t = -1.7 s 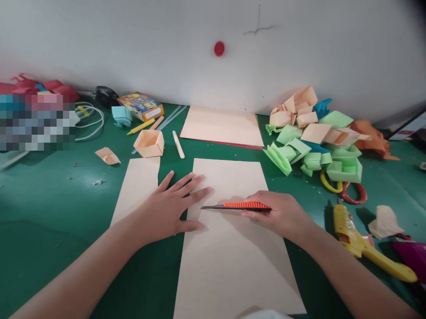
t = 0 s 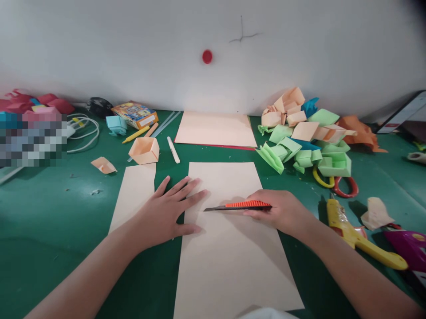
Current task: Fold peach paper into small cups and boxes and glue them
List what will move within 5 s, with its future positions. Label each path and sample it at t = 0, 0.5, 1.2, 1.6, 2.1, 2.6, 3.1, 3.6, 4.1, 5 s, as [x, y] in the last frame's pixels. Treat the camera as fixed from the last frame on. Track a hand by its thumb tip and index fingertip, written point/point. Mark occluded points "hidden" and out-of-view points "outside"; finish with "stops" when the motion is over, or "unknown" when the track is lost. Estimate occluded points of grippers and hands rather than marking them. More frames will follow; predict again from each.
orange utility knife: [241, 206] [242, 206] [246, 206] [248, 206] [250, 206] [252, 204] [254, 203] [256, 202] [258, 202] [262, 202]
right hand: [245, 210]/[246, 207] [247, 210]/[248, 207] [251, 210]/[251, 207] [252, 211]/[253, 208] [255, 210]/[256, 209] [257, 209]/[261, 209] [258, 208]/[260, 207] [260, 208]/[263, 208] [262, 208]/[266, 208] [267, 206]/[270, 207]

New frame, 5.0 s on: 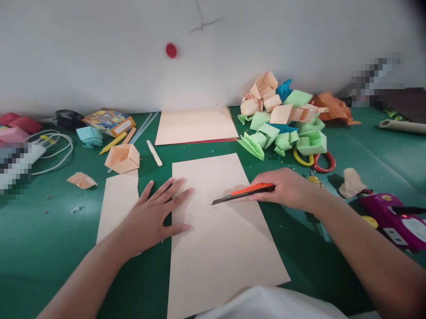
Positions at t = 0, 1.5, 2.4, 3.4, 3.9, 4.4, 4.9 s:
orange utility knife: [246, 192] [250, 189] [254, 188] [260, 187] [262, 186] [266, 185] [267, 184]
right hand: [249, 196]/[254, 196] [257, 193]/[261, 192] [260, 193]/[265, 192] [266, 191]/[269, 190] [268, 190]/[271, 190] [272, 190]/[274, 189] [274, 189]/[275, 188]

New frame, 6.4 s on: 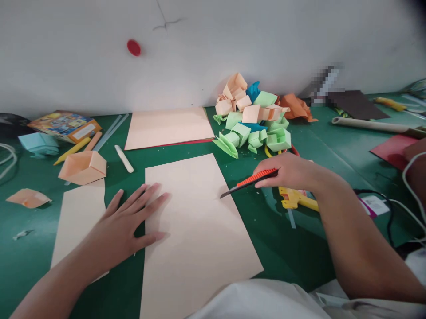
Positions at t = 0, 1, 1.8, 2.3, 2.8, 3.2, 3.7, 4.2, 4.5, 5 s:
orange utility knife: [250, 182] [259, 179] [264, 160] [264, 168] [266, 159] [265, 152] [251, 165] [249, 164] stops
large peach paper sheet: [190, 229] [190, 229] [190, 229] [190, 229] [190, 229] [190, 229] [190, 229] [190, 229] [190, 229] [194, 280]
right hand: [255, 185]/[255, 183] [264, 182]/[263, 181] [272, 168]/[262, 156] [271, 170]/[258, 161] [275, 162]/[265, 142] [276, 160]/[269, 138] [256, 171]/[249, 159] [252, 167]/[251, 166] [250, 167]/[254, 170] [217, 230]/[201, 191]

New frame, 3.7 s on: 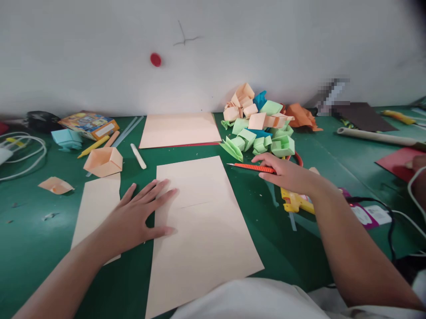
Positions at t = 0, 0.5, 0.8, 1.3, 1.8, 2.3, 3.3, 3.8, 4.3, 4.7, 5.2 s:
large peach paper sheet: [197, 228] [197, 228] [197, 228] [199, 264] [193, 250] [193, 250] [193, 250] [193, 242] [188, 242] [191, 213] [207, 207]
peach paper offcut strip: hidden hidden hidden [190, 181] [193, 176] [186, 170] [178, 189] [136, 202] [80, 220] [85, 219] [85, 219]
left hand: [171, 227]/[175, 189] [169, 226]/[174, 190] [171, 227]/[175, 190] [173, 235]/[175, 190] [167, 234]/[174, 196] [161, 230]/[170, 212] [158, 208]/[161, 200] unknown
right hand: [260, 173]/[254, 162] [256, 170]/[255, 168] [254, 169]/[258, 172] [220, 225]/[207, 188] [219, 213]/[208, 187] [207, 199]/[201, 182] [216, 222]/[205, 213] [214, 218]/[212, 219] [221, 203]/[219, 207] [223, 193]/[221, 195] [227, 190]/[218, 174]

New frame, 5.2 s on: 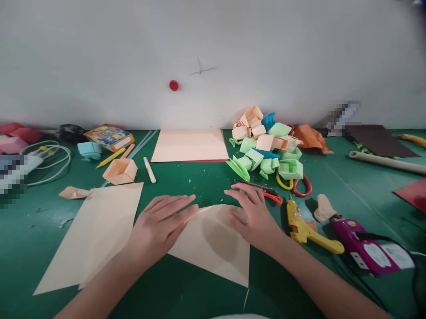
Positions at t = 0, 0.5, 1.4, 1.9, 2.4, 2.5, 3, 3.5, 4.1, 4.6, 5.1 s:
large peach paper sheet: [216, 241] [228, 258] [220, 241] [219, 242] [218, 242] [218, 242] [217, 243] [215, 242] stops
left hand: [185, 218]/[200, 213] [204, 258]/[217, 242] [188, 233]/[198, 216] [188, 234]/[197, 219] [177, 221]/[183, 218] [176, 220]/[182, 218] [167, 216]/[175, 218] [166, 216]/[174, 218] [167, 219]/[176, 222] [172, 237]/[179, 223] [173, 249]/[186, 227]
right hand: [234, 213]/[226, 195] [235, 228]/[211, 222] [226, 250]/[201, 233] [213, 276]/[197, 246] [213, 272]/[199, 250] [214, 272]/[199, 250] [214, 273]/[200, 255] [216, 264]/[200, 252] [219, 254]/[206, 255] [221, 248]/[211, 254] [220, 250]/[215, 259]

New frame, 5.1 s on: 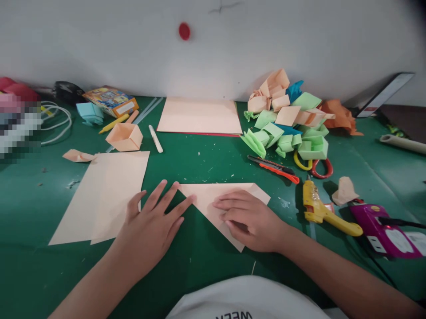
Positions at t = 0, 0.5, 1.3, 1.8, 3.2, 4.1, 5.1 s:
orange utility knife: [275, 169] [275, 169] [275, 169] [275, 169] [262, 162] [247, 170] [237, 192]
large peach paper sheet: [228, 208] [227, 210] [229, 210] [226, 211] [222, 206] [229, 203] [241, 212]
left hand: [179, 216]/[192, 197] [183, 221]/[193, 200] [181, 224]/[188, 205] [183, 221]/[192, 197] [203, 208]/[211, 189] [205, 209]/[211, 193] [226, 244]/[222, 207]
right hand: [229, 220]/[223, 228] [227, 222]/[224, 231] [178, 213]/[176, 185] [239, 194]/[228, 182] [266, 167]/[262, 161] [258, 181]/[243, 162] [247, 195]/[234, 189]

